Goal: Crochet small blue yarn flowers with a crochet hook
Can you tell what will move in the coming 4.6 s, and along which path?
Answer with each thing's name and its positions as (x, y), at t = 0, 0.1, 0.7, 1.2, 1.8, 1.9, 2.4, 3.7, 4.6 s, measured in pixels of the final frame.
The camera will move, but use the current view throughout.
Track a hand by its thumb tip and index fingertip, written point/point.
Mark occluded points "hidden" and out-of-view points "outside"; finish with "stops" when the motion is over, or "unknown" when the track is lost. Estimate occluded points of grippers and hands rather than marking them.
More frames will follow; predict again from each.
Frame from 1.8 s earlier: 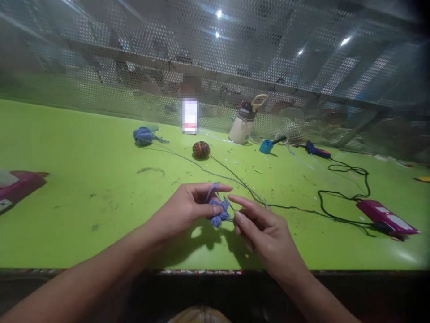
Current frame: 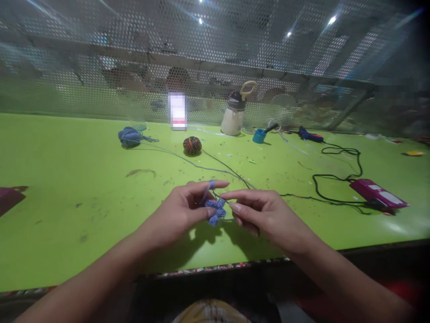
blue crocheted yarn flower: (216, 211) (216, 209) (221, 206) (219, 209) (221, 213) (220, 213) (220, 214) (219, 212) (224, 214)
green-handled crochet hook: (230, 204) (230, 204) (232, 197) (233, 205) (241, 211) (240, 211) (239, 212) (228, 208) (232, 204)
left hand: (224, 210)/(230, 185) (220, 208)/(233, 192) (225, 205)/(212, 172) (225, 205)/(216, 168) (226, 208)/(221, 169) (226, 208)/(222, 168) (222, 203)/(222, 169) (222, 205)/(220, 174) (224, 205)/(223, 170)
right hand: (228, 206)/(217, 199) (227, 206)/(217, 199) (232, 202)/(227, 194) (238, 213)/(227, 200) (243, 218)/(230, 206) (243, 219)/(230, 206) (247, 219)/(230, 206) (265, 229)/(228, 208) (263, 220)/(231, 205)

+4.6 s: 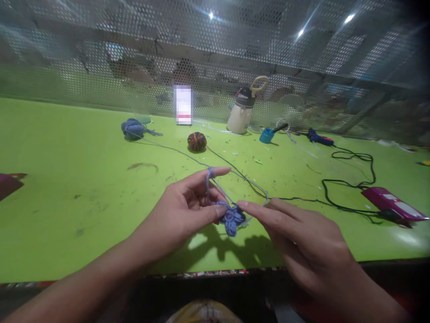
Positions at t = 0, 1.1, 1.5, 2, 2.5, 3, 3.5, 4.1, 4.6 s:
green-handled crochet hook: (239, 206) (239, 210) (239, 210) (240, 214) (238, 214) (263, 214) (260, 214) (237, 207) (239, 210)
left hand: (232, 207)/(231, 169) (231, 206)/(230, 169) (233, 212)/(230, 165) (232, 211)/(231, 171) (233, 206)/(232, 175) (234, 209)/(232, 175) (230, 207)/(232, 175) (232, 208)/(234, 179) (233, 212)/(236, 182)

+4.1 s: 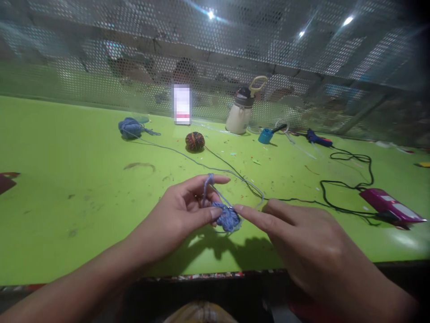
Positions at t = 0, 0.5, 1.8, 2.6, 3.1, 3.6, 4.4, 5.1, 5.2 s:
blue crocheted yarn flower: (228, 218) (229, 223) (229, 227) (227, 225) (225, 219) (218, 200) (221, 202) (222, 212) (223, 215)
green-handled crochet hook: (234, 209) (235, 212) (265, 224) (264, 223) (259, 222) (221, 193) (252, 206) (232, 210) (233, 211)
left hand: (228, 210)/(230, 181) (229, 214)/(233, 183) (231, 220)/(237, 189) (229, 217)/(235, 189) (226, 214)/(232, 188) (214, 200)/(218, 166) (224, 197)/(208, 158) (227, 207)/(231, 185) (228, 209)/(235, 190)
right hand: (275, 225)/(240, 211) (272, 227)/(239, 215) (265, 246)/(243, 225) (270, 245)/(241, 220) (265, 232)/(240, 216) (249, 217)/(225, 196) (250, 212)/(230, 197) (262, 222)/(231, 215) (259, 221)/(233, 214)

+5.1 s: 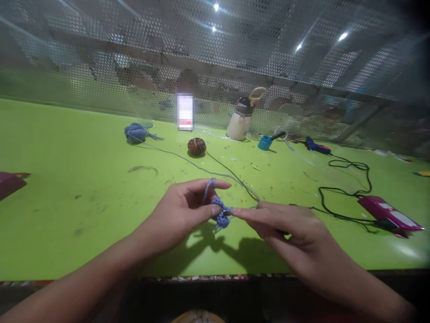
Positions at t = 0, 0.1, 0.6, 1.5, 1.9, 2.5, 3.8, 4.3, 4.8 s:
blue crocheted yarn flower: (222, 214) (223, 216) (222, 214) (219, 213) (219, 220) (222, 225) (221, 229) (225, 223) (221, 218)
green-handled crochet hook: (232, 212) (233, 213) (241, 213) (228, 210) (237, 214) (241, 215) (244, 229) (238, 216) (235, 212)
left hand: (227, 209)/(231, 188) (228, 211)/(235, 193) (229, 206)/(234, 191) (226, 206)/(231, 187) (230, 213)/(232, 193) (232, 219)/(235, 204) (231, 222)/(223, 212) (230, 218)/(225, 172) (215, 217)/(238, 179)
right hand: (260, 224)/(231, 217) (257, 223)/(232, 216) (243, 221)/(229, 209) (231, 212)/(224, 208) (243, 221)/(234, 215) (261, 229)/(243, 217) (250, 234)/(239, 230) (242, 223)/(232, 202) (227, 207)/(222, 201)

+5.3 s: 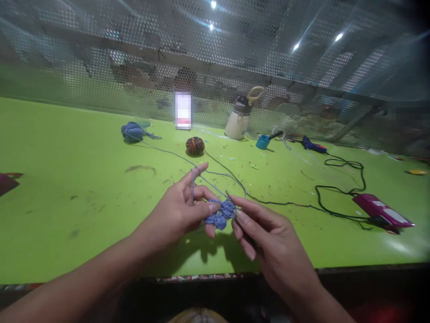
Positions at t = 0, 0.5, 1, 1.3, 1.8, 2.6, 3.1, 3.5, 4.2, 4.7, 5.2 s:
blue crocheted yarn flower: (221, 214) (228, 228) (219, 221) (225, 218) (220, 215) (222, 219) (221, 224) (220, 220) (222, 223) stops
green-handled crochet hook: (234, 205) (240, 215) (234, 213) (236, 207) (231, 207) (239, 214) (232, 218) (229, 212) (237, 217) (266, 227) (237, 214)
left hand: (227, 205)/(207, 165) (205, 182)/(204, 187) (217, 195)/(221, 156) (223, 196)/(217, 172) (223, 209)/(211, 166) (224, 211)/(216, 167) (226, 212)/(223, 171) (224, 209)/(220, 169) (226, 209)/(224, 170) (228, 210)/(228, 173) (229, 209)/(227, 174)
right hand: (235, 214)/(229, 198) (244, 223)/(237, 211) (237, 220)/(229, 209) (238, 215)/(232, 203) (233, 215)/(229, 203) (245, 222)/(231, 210) (267, 230)/(233, 221) (265, 227)/(232, 216) (268, 235)/(237, 219) (267, 248)/(238, 222) (275, 240)/(238, 217)

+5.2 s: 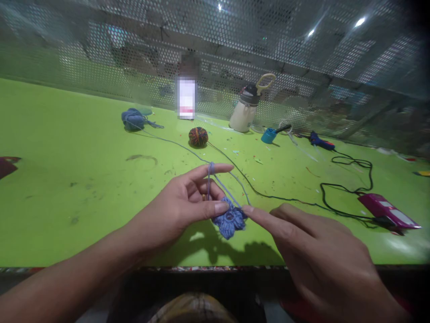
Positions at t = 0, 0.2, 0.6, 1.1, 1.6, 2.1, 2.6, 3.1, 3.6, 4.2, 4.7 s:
blue crocheted yarn flower: (229, 219) (230, 219) (228, 222) (227, 224) (228, 220) (235, 223) (234, 230) (232, 227) (230, 222) (226, 206) (225, 187)
green-handled crochet hook: (242, 210) (242, 209) (274, 224) (274, 229) (275, 228) (243, 211) (278, 229) (273, 229) (270, 229) (259, 214) (233, 196)
left hand: (235, 205)/(234, 167) (235, 204)/(234, 168) (235, 205)/(234, 169) (237, 208)/(235, 168) (234, 202)/(237, 171) (237, 218)/(231, 162) (239, 222)/(235, 170) (239, 220)/(237, 177) (240, 219)/(235, 180) (231, 204)/(231, 171) (228, 194)/(205, 138)
right hand: (281, 238)/(243, 213) (282, 240)/(242, 212) (270, 252)/(244, 218) (270, 250)/(246, 218) (270, 246)/(244, 216) (277, 237)/(245, 210) (278, 252)/(250, 222) (274, 252)/(248, 226) (275, 246)/(248, 224) (263, 225)/(238, 207) (238, 204)/(227, 191)

